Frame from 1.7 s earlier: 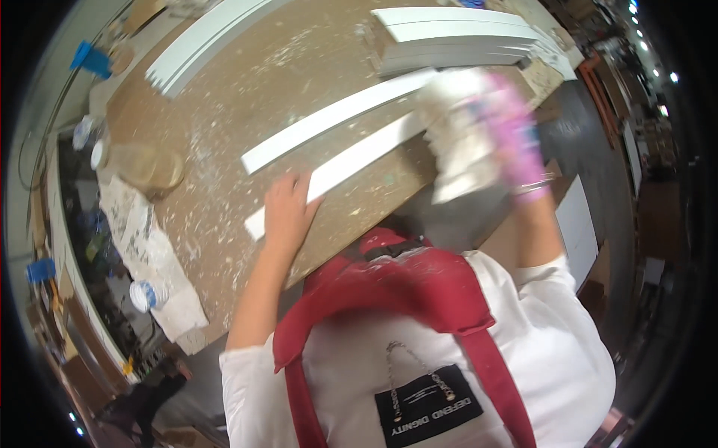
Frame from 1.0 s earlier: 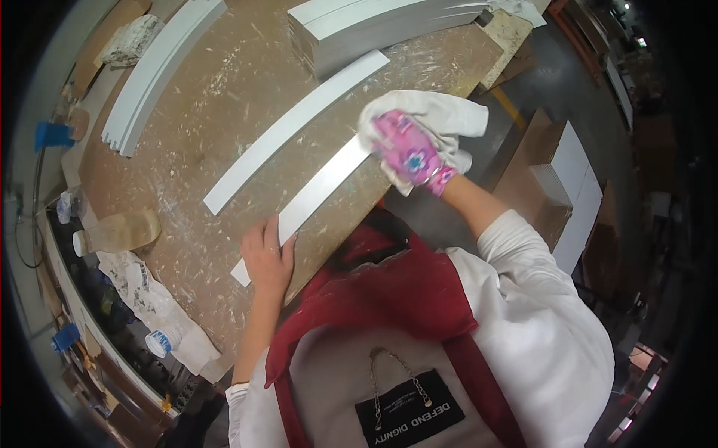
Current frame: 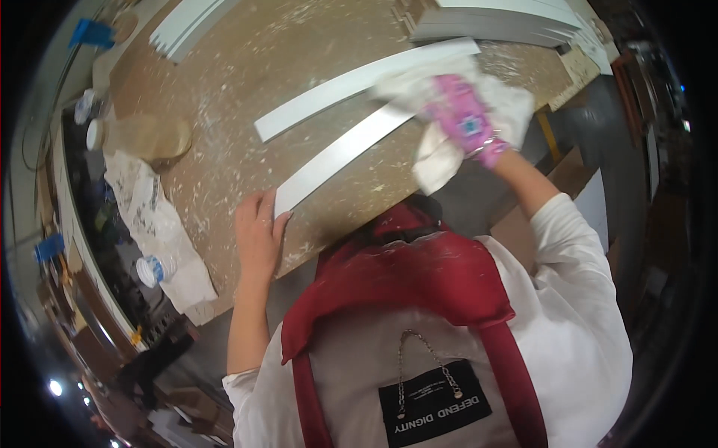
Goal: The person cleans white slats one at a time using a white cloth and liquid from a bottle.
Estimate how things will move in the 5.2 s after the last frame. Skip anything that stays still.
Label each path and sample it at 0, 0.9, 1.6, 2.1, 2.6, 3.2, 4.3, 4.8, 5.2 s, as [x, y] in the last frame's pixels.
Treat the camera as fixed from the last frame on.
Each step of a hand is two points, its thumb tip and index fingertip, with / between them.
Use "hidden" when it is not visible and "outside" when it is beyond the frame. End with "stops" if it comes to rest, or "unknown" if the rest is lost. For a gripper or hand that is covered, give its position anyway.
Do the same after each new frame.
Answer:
white cloth: [454, 118] [342, 152] [303, 159] [292, 165] [272, 172] [546, 59] [481, 125] [478, 112] [502, 116]
white slat: [353, 142] [352, 132] [339, 142] [354, 134] [358, 129] [356, 128] outside hidden hidden
white slat: [361, 78] [361, 78] [361, 78] [361, 78] [361, 78] [361, 78] [361, 78] [378, 121] [389, 124]
left hand: [284, 215]/[271, 190] [291, 207]/[274, 183] [376, 181]/[360, 150] [387, 176]/[365, 144] [349, 162]/[352, 132] [343, 159]/[325, 132] [240, 14]/[232, 3] [332, 165]/[323, 135] [332, 171]/[323, 142]
right hand: [428, 106]/[427, 91] [318, 171]/[309, 155] [276, 177]/[259, 161] [267, 175]/[258, 165] [276, 215]/[260, 199] [609, 81]/[596, 57] [492, 119]/[488, 112] [449, 124]/[447, 111] [502, 71]/[502, 66]

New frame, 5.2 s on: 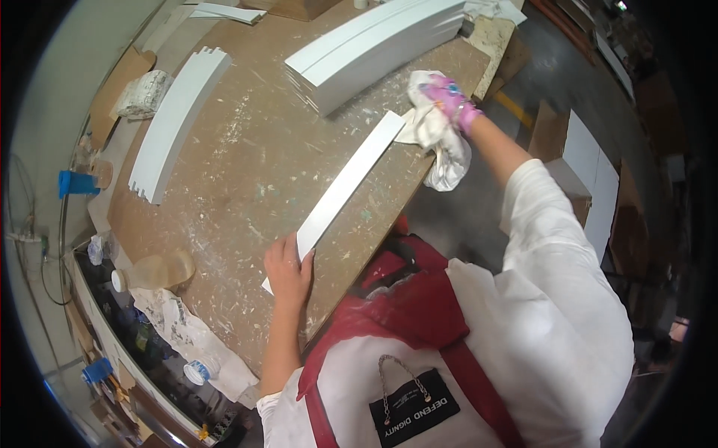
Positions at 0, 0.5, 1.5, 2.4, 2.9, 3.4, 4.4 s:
white cloth: [435, 132] [477, 117] [483, 89] [465, 100] [439, 128] [365, 186] [346, 194]
clear bottle with white cap: [157, 272] [157, 272] [157, 272] [157, 272] [157, 272] [157, 272] [262, 238]
white slat: [334, 198] [337, 194] [324, 214] stops
left hand: [307, 255]/[290, 236] [346, 210]/[340, 188] [409, 37]/[406, 30] [358, 75]/[375, 71] [382, 113]/[407, 105] [179, 291]/[169, 294] [249, 262]/[240, 226]
right hand: [413, 93]/[413, 86] [537, 73]/[518, 63] [536, 63]/[521, 60] [497, 73]/[484, 53] [470, 121]/[452, 103] [378, 220]/[362, 203] [363, 206]/[344, 188]

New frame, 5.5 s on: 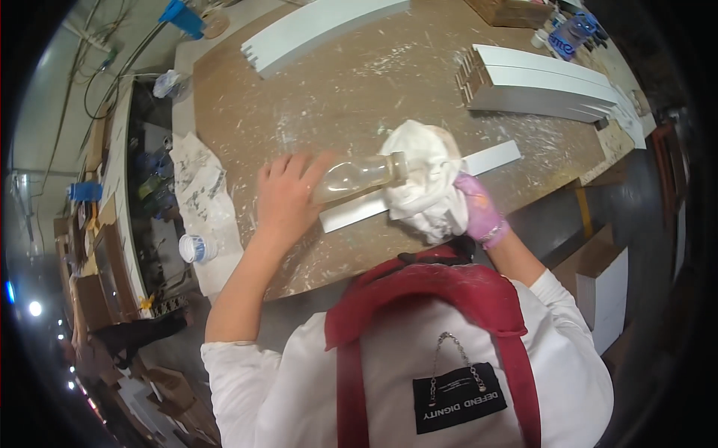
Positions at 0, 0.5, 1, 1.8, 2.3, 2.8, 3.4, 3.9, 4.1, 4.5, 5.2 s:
white cloth: [424, 179] [466, 175] [537, 181] [471, 157] [501, 140] [483, 152] [348, 177] [357, 181] [473, 146] [381, 158] [468, 141]
clear bottle with white cap: [342, 179] [269, 106] [219, 108] stops
white slat: [424, 187] [424, 187] [424, 187] [419, 186] [428, 180] [410, 187] [420, 185] [422, 178] [412, 183] [402, 192] [407, 186]
left hand: [311, 197]/[326, 157] [283, 132]/[256, 108] [253, 131]/[217, 122] [339, 226]/[329, 196] [337, 227]/[328, 197] [333, 225]/[314, 190] [336, 221]/[312, 184] [335, 225]/[306, 186] [335, 223]/[316, 190] [313, 212]/[331, 221] [312, 215]/[325, 226]
right hand: [448, 174]/[427, 167] [505, 186]/[484, 169] [543, 203]/[553, 180] [455, 172]/[459, 159] [502, 150]/[506, 144] [476, 169]/[471, 154] [342, 198]/[342, 190] [357, 201]/[359, 188] [469, 161]/[462, 147] [394, 194]/[388, 171] [457, 152]/[461, 150]

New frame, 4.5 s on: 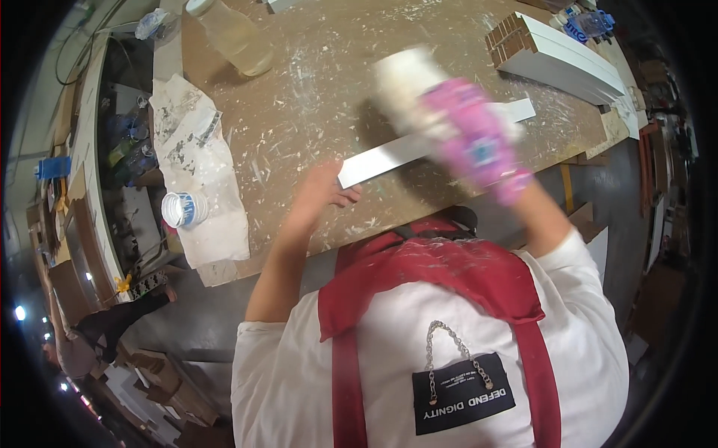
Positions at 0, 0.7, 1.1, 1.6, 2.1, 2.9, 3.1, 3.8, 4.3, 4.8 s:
white cloth: [421, 101] [498, 97] [449, 131] [488, 105] [283, 149] [501, 140] [493, 142] [495, 136] [589, 180] [559, 121]
white slat: [432, 141] [439, 135] [421, 151] [409, 149] [415, 145] outside outside hidden hidden hidden
white slat: hidden hidden hidden hidden hidden [574, 66] [574, 66] [588, 69] [493, 140] [493, 141]
white slat: hidden hidden hidden hidden hidden [575, 45] [575, 45] [589, 53] [497, 117] [496, 120]
left hand: [333, 159]/[353, 170] [330, 163]/[343, 177] [305, 170]/[309, 175] [412, 197]/[415, 164] [420, 187]/[422, 155] [356, 5]/outside outside [540, 62]/[550, 31] [410, 171]/[420, 119] [406, 166]/[415, 121]
right hand: [433, 141]/[428, 115] [488, 106]/[489, 105] [459, 157]/[459, 132] [506, 121]/[498, 104] [290, 176]/[278, 168] [515, 158]/[518, 143] [503, 157]/[504, 143] [500, 148]/[503, 135] [601, 177]/[599, 167] [543, 124]/[541, 115]

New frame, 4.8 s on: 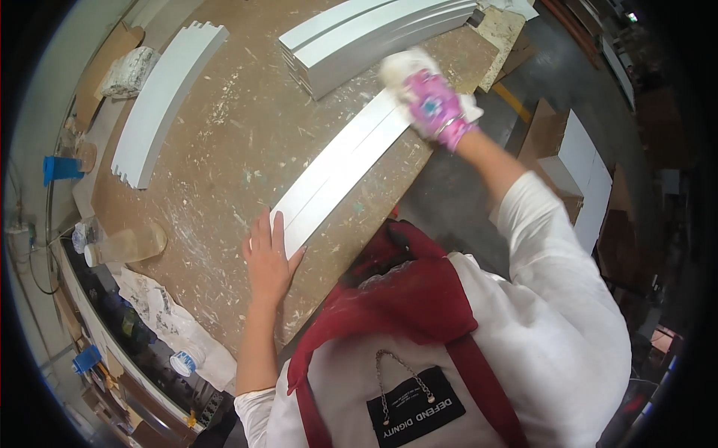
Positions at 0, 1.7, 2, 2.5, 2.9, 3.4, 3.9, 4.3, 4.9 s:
white cloth: [415, 87] [348, 152] [382, 121] [339, 152] [247, 207] [230, 232] [355, 128] [422, 122] [438, 89]
white slat: [357, 170] hidden [330, 198] [321, 205] [330, 201] [327, 199] [329, 195] [326, 196] [336, 192]
white slat: [342, 153] hidden [315, 180] [309, 186] [330, 166] [326, 169] [319, 165] [286, 150] [286, 150]
right hand: [400, 107]/[394, 98] [363, 168]/[361, 157] [365, 162]/[355, 152] [333, 154]/[319, 147] [272, 244]/[249, 243] [248, 265]/[233, 262] [359, 115]/[349, 98] [431, 119]/[418, 102] [415, 103]/[416, 92]

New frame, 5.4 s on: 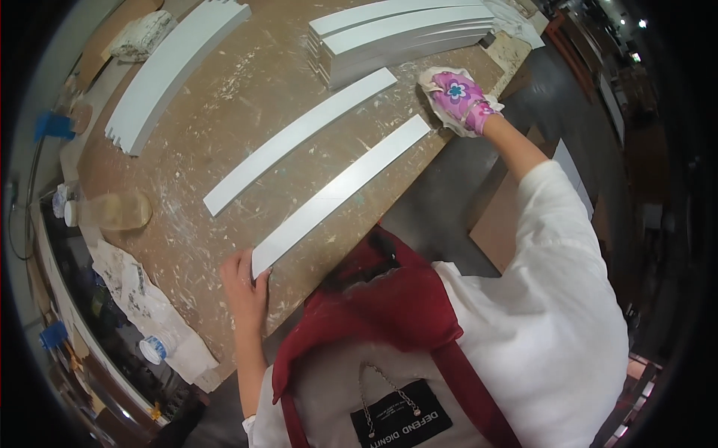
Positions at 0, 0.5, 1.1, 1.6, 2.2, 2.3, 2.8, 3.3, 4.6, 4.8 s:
white cloth: [449, 101] [408, 111] [301, 171] [261, 199] [252, 224] [286, 178] [382, 148] [279, 215] [395, 128] [451, 112]
white slat: [334, 193] [329, 194] [312, 207] [313, 205] [331, 185] [315, 199] [313, 208] [315, 201] [324, 195] [328, 192]
left hand: [263, 270]/[248, 250] [299, 264]/[288, 239] [265, 269]/[241, 251] [260, 266]/[236, 255] [247, 266]/[229, 256] [250, 266]/[231, 254] [256, 286]/[247, 270] [260, 275]/[230, 253] [251, 285]/[238, 265] [253, 283]/[240, 264]
right hand: [424, 99]/[424, 94] [420, 125]/[406, 113] [310, 193]/[294, 188] [273, 215]/[262, 203] [262, 231]/[247, 217] [309, 185]/[292, 167] [394, 148]/[386, 135] [290, 246]/[280, 235] [383, 147]/[382, 138] [438, 102]/[439, 98]

